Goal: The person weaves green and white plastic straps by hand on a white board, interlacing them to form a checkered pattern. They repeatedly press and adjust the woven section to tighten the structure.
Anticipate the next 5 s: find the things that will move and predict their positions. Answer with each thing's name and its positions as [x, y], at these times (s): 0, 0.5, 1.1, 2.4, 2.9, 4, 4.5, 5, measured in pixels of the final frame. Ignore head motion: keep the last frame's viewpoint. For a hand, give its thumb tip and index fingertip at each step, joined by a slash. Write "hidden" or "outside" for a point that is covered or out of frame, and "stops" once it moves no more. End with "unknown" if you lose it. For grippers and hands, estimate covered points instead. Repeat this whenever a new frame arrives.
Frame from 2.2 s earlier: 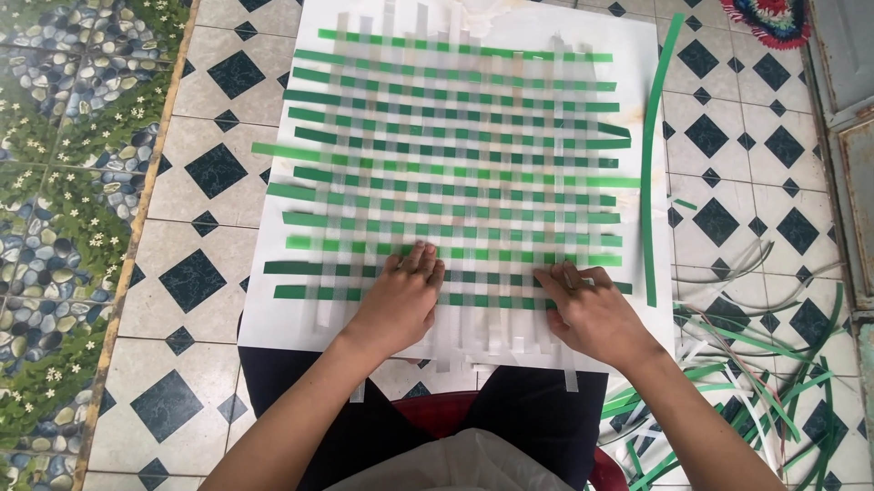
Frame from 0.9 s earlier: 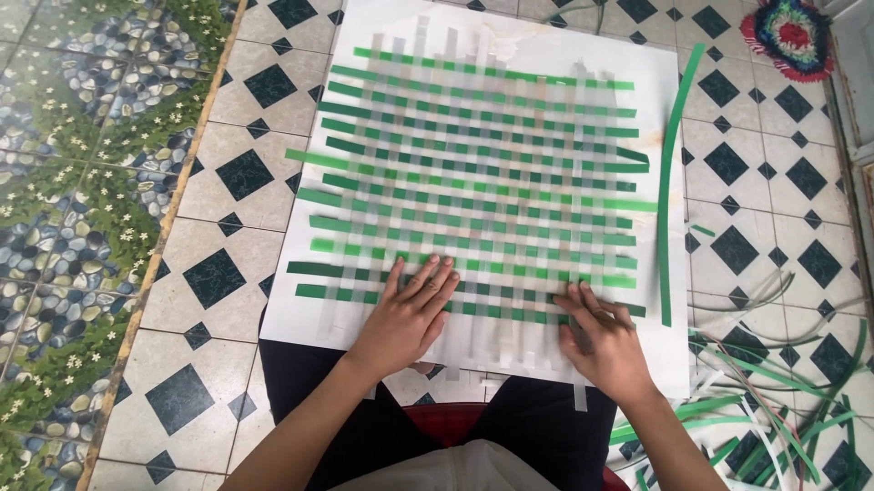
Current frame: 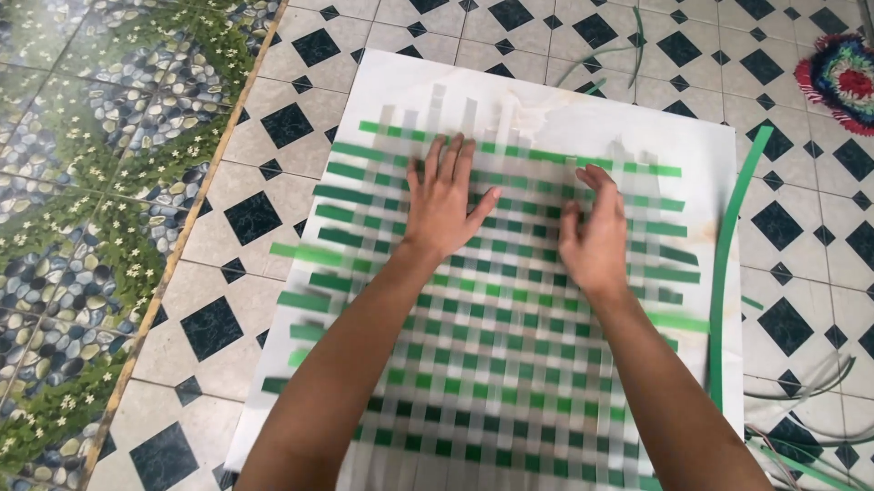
left hand: [497, 189]/[472, 141] [504, 179]/[479, 123] [504, 181]/[478, 128] [503, 179]/[479, 138] stops
right hand: [574, 208]/[589, 167] [559, 186]/[584, 139] [557, 192]/[598, 138] [558, 191]/[608, 130] [558, 190]/[598, 130] [559, 190]/[591, 140] [559, 187]/[588, 145] [559, 186]/[587, 149]

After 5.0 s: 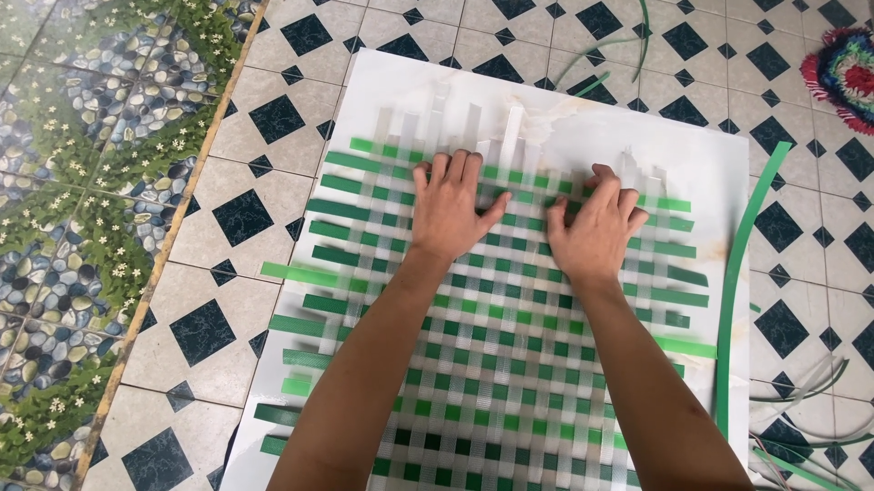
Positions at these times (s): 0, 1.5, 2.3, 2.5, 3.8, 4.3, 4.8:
left hand: [507, 199]/[478, 163] [517, 224]/[485, 174] [511, 232]/[486, 187] [508, 231]/[467, 170] [506, 231]/[467, 174] [505, 229]/[477, 143] [501, 212]/[454, 145]
right hand: [563, 208]/[594, 171] [528, 228]/[574, 185] [556, 230]/[578, 207] [554, 232]/[587, 197] [549, 236]/[593, 186] [545, 236]/[572, 179] [542, 237]/[573, 182]

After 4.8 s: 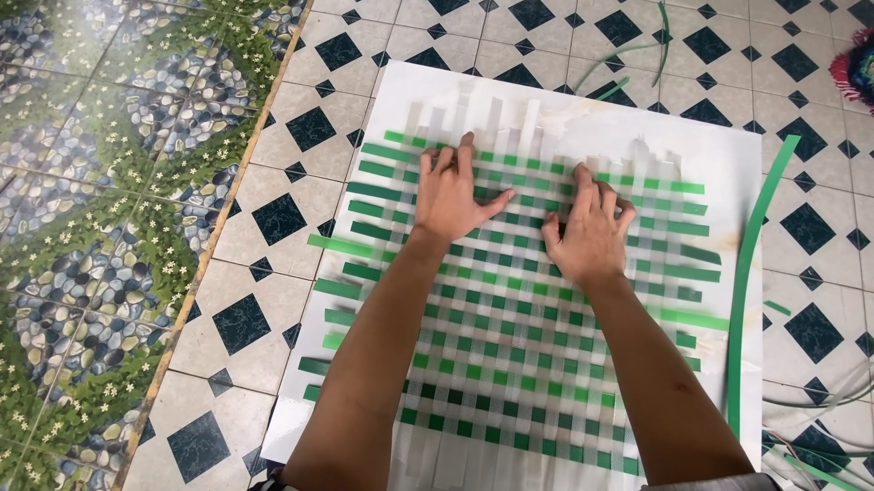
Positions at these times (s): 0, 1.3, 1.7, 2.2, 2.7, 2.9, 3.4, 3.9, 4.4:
woven mat of green and white plastic straps: [513, 281] [518, 289] [516, 300] stops
left hand: [515, 195]/[471, 135] [550, 251]/[540, 198] outside outside outside/[429, 464] outside/[430, 465] outside/[428, 467] outside/[428, 470] outside/[432, 436]
right hand: [553, 220]/[581, 168] [578, 233]/[617, 193] outside/[584, 450] outside outside outside outside outside outside/[540, 478]

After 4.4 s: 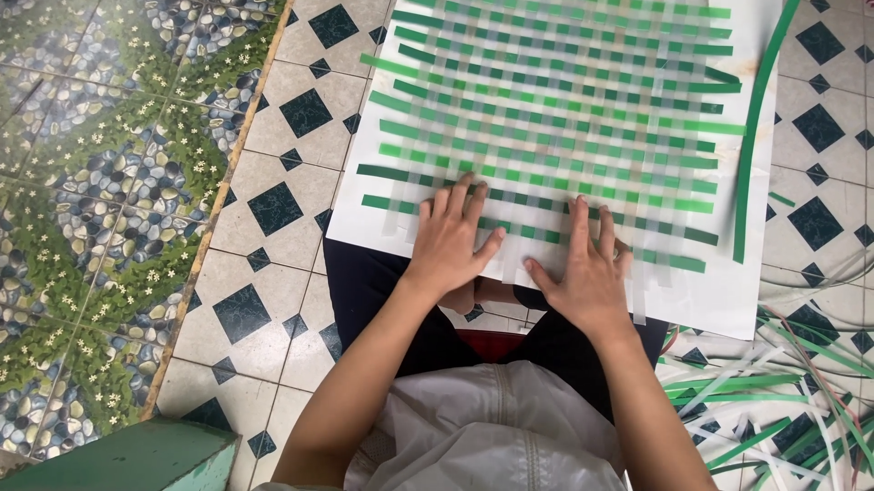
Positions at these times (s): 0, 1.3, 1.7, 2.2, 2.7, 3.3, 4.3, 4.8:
left hand: [505, 233]/[484, 188] [502, 211]/[476, 186] [519, 203]/[498, 163] [514, 201]/[486, 175] [517, 205]/[486, 179] [522, 203]/[488, 168] [523, 193]/[484, 141] [525, 191]/[486, 146]
right hand: [527, 265]/[581, 197] [535, 234]/[588, 167] [529, 221]/[571, 167] [530, 222]/[566, 176] [523, 233]/[565, 173] [514, 207]/[560, 159] [530, 182]/[593, 125] [532, 182]/[588, 125]

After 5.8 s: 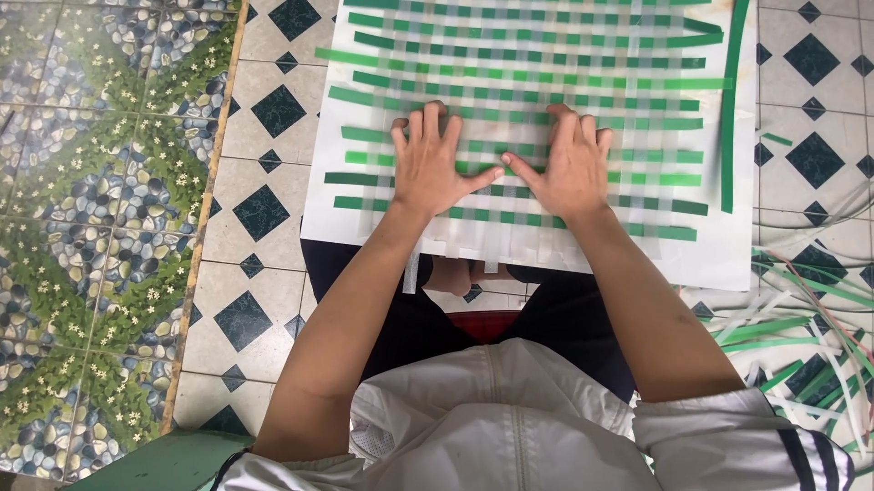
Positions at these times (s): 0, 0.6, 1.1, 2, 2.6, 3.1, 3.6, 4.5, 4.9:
left hand: [498, 170]/[454, 136] [497, 171]/[452, 136] [498, 171]/[453, 138] [497, 169]/[450, 139] [495, 166]/[449, 137] [494, 169]/[452, 129] [509, 136]/[468, 88] [503, 133]/[465, 101] [504, 135]/[465, 104]
right hand: [504, 157]/[549, 112] [598, 190]/[642, 133] [564, 227]/[616, 146] [560, 212]/[624, 123] [547, 198]/[604, 116] [553, 184]/[613, 97] [543, 149]/[596, 76] [541, 160]/[590, 92] [542, 160]/[591, 92]

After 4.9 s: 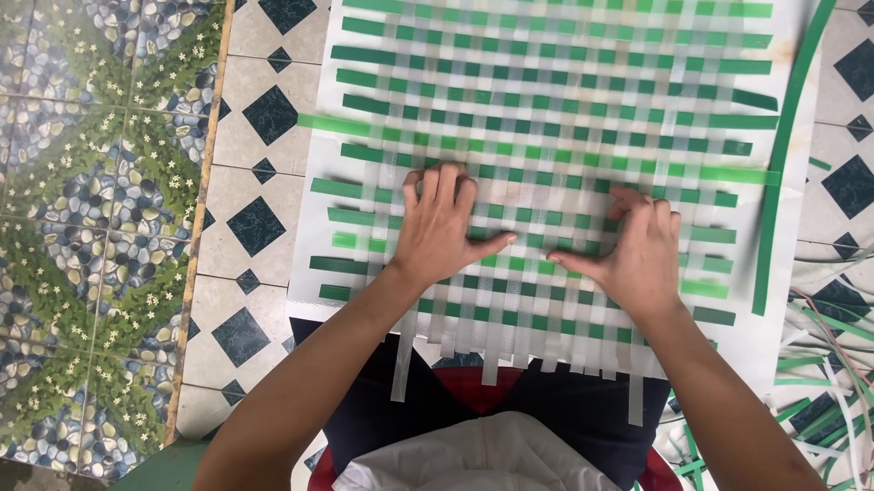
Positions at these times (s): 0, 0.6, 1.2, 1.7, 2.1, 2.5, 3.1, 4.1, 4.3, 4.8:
woven mat of green and white plastic straps: [535, 155] [535, 171] [539, 171] [537, 170] [535, 170] [534, 170] [536, 174] [534, 181] stops
left hand: [510, 236]/[467, 198] [520, 234]/[479, 168] [525, 223]/[487, 181] [524, 223]/[485, 189] [531, 226]/[502, 150] [529, 229]/[510, 163] [525, 221]/[508, 169] [540, 200]/[505, 167] [541, 199]/[506, 167] [543, 198]/[512, 130]
right hand: [552, 259]/[614, 194] [553, 252]/[619, 169] [522, 243]/[576, 166] [522, 248]/[573, 173] [519, 247]/[582, 150] [521, 238]/[574, 163] [520, 241]/[574, 152] [511, 234]/[568, 147] [511, 234]/[568, 149] [564, 191]/[655, 129]

